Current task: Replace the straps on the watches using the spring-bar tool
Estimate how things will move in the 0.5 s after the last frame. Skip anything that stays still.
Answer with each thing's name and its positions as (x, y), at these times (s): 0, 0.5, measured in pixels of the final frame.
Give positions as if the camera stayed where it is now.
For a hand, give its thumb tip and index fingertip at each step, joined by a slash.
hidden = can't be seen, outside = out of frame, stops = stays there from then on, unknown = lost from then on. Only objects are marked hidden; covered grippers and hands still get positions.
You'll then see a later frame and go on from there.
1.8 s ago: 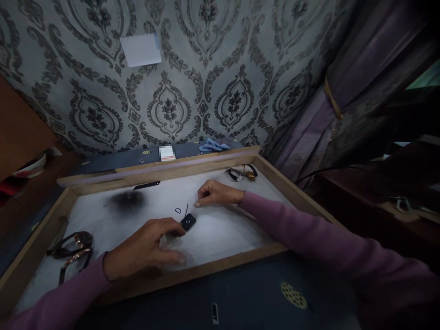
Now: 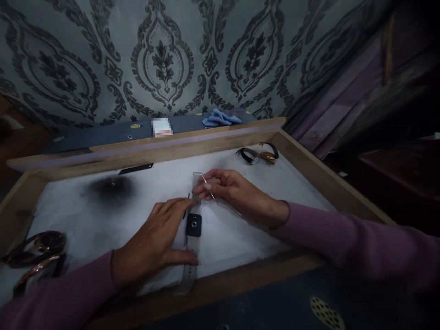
right hand: (200, 186)/(203, 182) (199, 187)/(204, 190)

